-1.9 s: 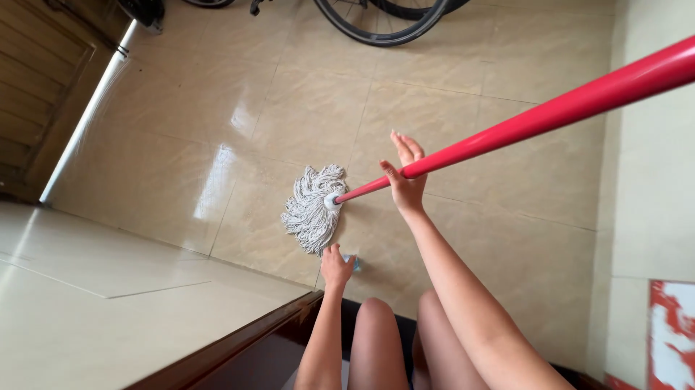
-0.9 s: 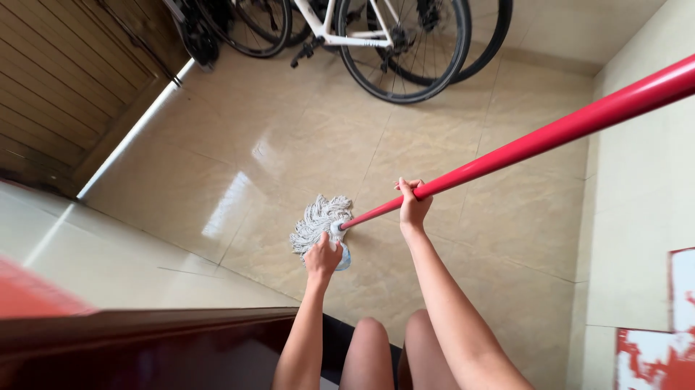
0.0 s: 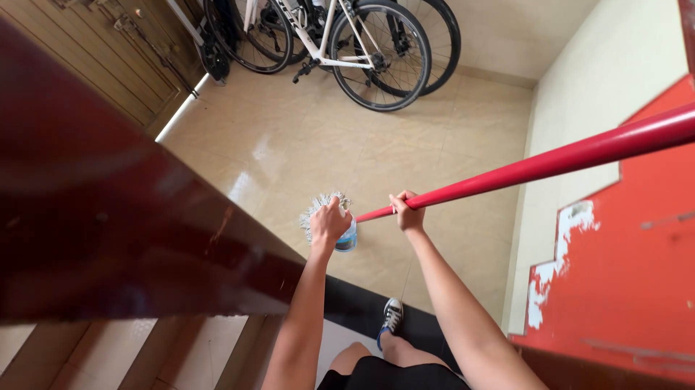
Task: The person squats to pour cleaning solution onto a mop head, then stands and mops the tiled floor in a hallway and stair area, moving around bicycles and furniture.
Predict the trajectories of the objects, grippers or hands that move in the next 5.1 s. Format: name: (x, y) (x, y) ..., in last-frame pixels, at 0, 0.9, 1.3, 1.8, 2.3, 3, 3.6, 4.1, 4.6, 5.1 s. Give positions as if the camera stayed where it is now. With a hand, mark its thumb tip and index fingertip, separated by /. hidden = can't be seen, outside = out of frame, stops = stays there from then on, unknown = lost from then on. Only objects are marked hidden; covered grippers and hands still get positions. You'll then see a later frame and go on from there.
red-handled string mop: (416, 202) (440, 237) (380, 253) (284, 313) (184, 387) outside outside outside outside outside
clear bottle of blue cleaning solution: (344, 235) (343, 281) (324, 333) outside outside outside outside outside outside outside
left hand: (347, 213)/(339, 209) (343, 259)/(331, 254) (316, 297)/(307, 298) (252, 383)/outside outside outside outside outside outside outside
right hand: (389, 194)/(395, 207) (420, 232)/(423, 240) (362, 256)/(368, 257) (284, 316)/(290, 327) outside outside outside outside outside outside

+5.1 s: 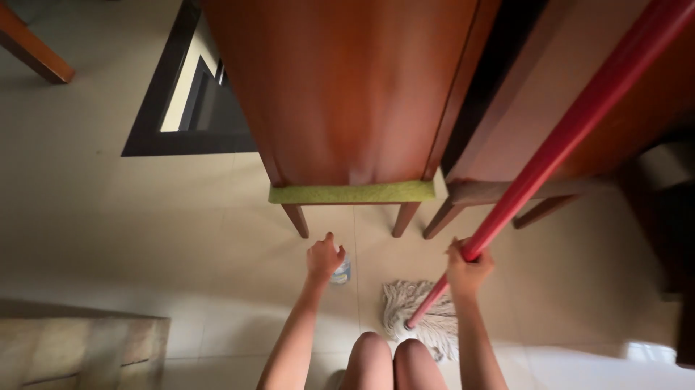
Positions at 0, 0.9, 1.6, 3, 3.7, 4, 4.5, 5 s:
red-handled string mop: (471, 249) (475, 265) (454, 285) outside outside outside outside outside
clear bottle of blue cleaning solution: (340, 270) (330, 270) outside stops
left hand: (341, 248)/(332, 240) (330, 245)/(320, 239) (398, 298)/(397, 293) outside outside outside outside outside
right hand: (453, 240)/(458, 244) (454, 255)/(458, 258) (428, 288)/(438, 287) outside outside unknown

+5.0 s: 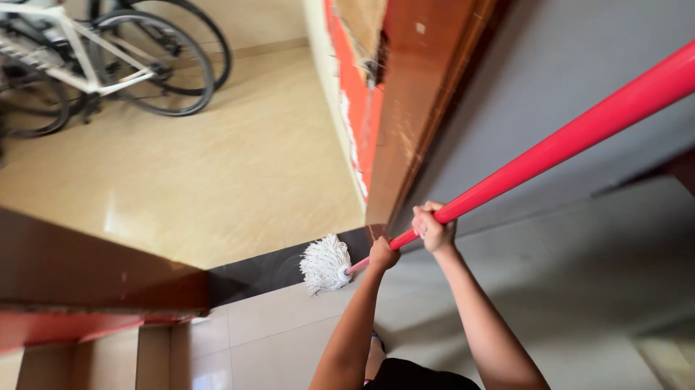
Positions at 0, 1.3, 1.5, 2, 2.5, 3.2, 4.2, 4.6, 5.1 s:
red-handled string mop: (410, 235) (360, 293) (363, 290) (429, 344) outside (406, 310) outside (350, 372) (335, 336)
left hand: (395, 251)/(400, 246) (346, 269)/(353, 274) (344, 266)/(357, 259) (408, 307)/(416, 308) outside (396, 302)/(408, 294) (430, 387)/(428, 379) (339, 370)/(332, 352) (334, 334)/(319, 312)
right hand: (414, 209)/(424, 228) (375, 312)/(372, 314) (370, 308)/(372, 309) (456, 377)/(453, 383) outside (415, 322)/(413, 319) outside (367, 372)/outside (339, 329)/(344, 353)

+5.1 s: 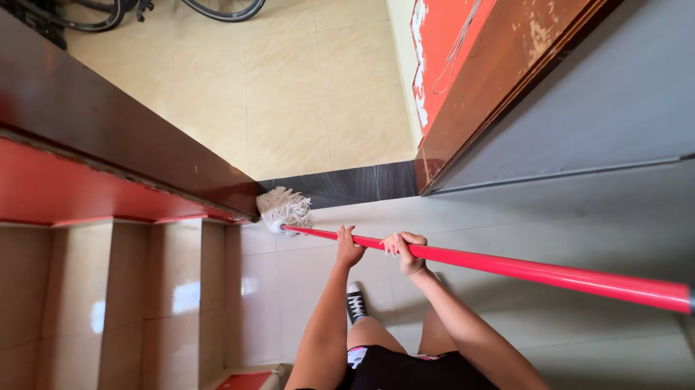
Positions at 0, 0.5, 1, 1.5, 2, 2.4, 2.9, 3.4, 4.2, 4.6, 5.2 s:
red-handled string mop: (378, 244) (518, 215) (457, 223) (294, 268) (311, 264) (465, 230) (547, 264) (430, 249) (310, 233) (305, 252) (281, 280)
left hand: (369, 246)/(355, 225) (491, 221)/(477, 207) (440, 230)/(437, 228) (286, 269)/(285, 262) (315, 267)/(288, 246) (451, 237)/(434, 212) (529, 269)/(519, 263) (412, 251)/(409, 247) (303, 239)/(301, 236) (300, 259)/(297, 256) (290, 281)/(281, 281)
right hand: (393, 232)/(396, 255) (571, 193)/(563, 210) (482, 199)/(481, 212) (292, 262)/(294, 272) (310, 259)/(314, 271) (483, 216)/(481, 231) (597, 257)/(588, 271) (457, 236)/(455, 250) (307, 219)/(308, 231) (306, 238)/(307, 250) (273, 269)/(283, 280)

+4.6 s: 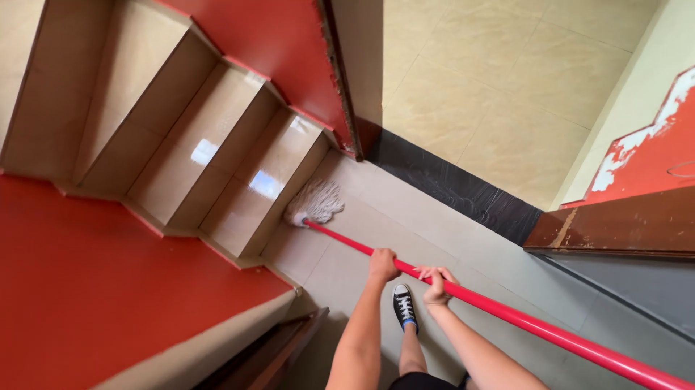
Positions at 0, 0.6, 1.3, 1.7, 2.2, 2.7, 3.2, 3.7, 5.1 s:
red-handled string mop: (413, 271) (376, 284) (489, 256) (524, 260) (440, 308) (396, 318) (488, 279) (552, 254) (279, 344)
left hand: (398, 269)/(396, 263) (377, 283)/(369, 277) (474, 250)/(446, 228) (501, 260)/(493, 249) (429, 304)/(419, 298) (391, 304)/(381, 308) (473, 255)/(457, 255) (538, 252)/(531, 242) (289, 324)/(285, 333)
right hand: (432, 266)/(425, 279) (386, 278)/(388, 294) (510, 258)/(514, 276) (561, 252)/(557, 276) (453, 300)/(460, 322) (391, 322)/(408, 335) (507, 290)/(516, 303) (588, 249)/(593, 273) (263, 364)/(274, 365)

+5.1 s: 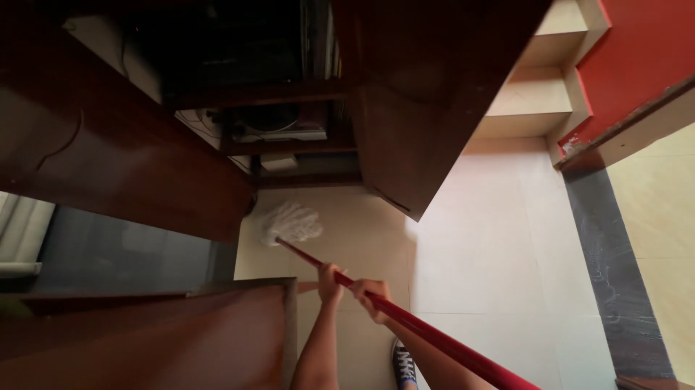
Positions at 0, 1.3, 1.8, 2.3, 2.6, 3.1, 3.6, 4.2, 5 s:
red-handled string mop: (350, 283) (571, 363) (458, 339) (309, 294) (286, 282) (347, 301) (471, 381) outside outside
left hand: (349, 269)/(340, 272) (536, 338)/(525, 332) (430, 320)/(425, 319) (297, 291)/(297, 294) (282, 278)/(273, 274) (344, 286)/(336, 277) (444, 348)/(438, 335) outside (439, 369)/(442, 359)
right hand: (362, 297)/(361, 303) (629, 378)/outside (489, 341)/(486, 356) (320, 294)/(314, 295) (278, 279)/(282, 286) (345, 310)/(351, 321) outside outside outside

